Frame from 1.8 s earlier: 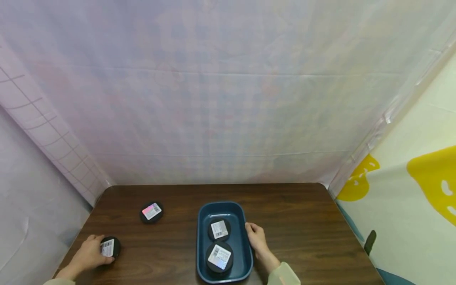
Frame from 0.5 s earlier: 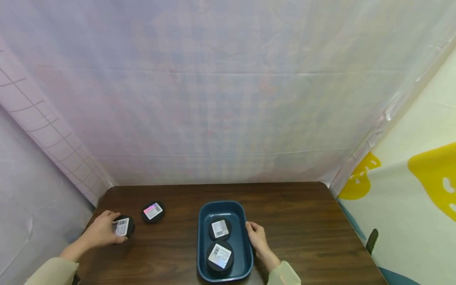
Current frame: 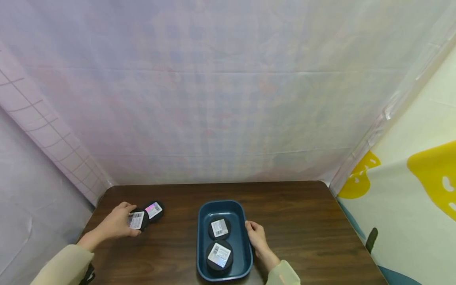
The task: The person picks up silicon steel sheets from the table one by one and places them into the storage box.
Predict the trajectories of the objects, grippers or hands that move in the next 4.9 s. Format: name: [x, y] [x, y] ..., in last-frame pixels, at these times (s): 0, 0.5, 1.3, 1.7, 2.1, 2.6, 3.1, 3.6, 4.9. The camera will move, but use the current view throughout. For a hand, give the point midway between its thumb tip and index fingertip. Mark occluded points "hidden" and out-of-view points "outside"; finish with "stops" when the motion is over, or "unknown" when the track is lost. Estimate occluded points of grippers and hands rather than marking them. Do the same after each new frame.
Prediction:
black round steel sheet with label: [138, 220] [156, 213] [177, 209] [186, 209] [190, 211] [199, 213] [203, 215] [214, 217] [220, 225]
left hand: [137, 219] [155, 212] [177, 206] [186, 207] [190, 208] [200, 211] [205, 213] [215, 215] [220, 222]

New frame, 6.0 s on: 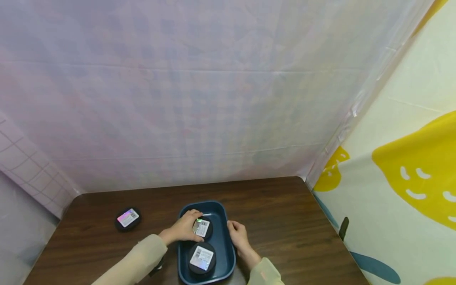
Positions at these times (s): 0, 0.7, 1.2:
left hand: [202, 225] [186, 214] [163, 207]

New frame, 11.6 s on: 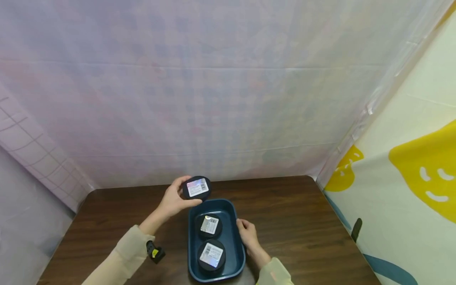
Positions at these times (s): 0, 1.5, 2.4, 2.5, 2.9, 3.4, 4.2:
black round steel sheet with pinkish label: [197, 188] [208, 202] [208, 213] [208, 214] [209, 216] [210, 219] [210, 221]
left hand: [195, 189] [206, 202] [206, 213] [207, 214] [207, 216] [208, 219] [207, 222]

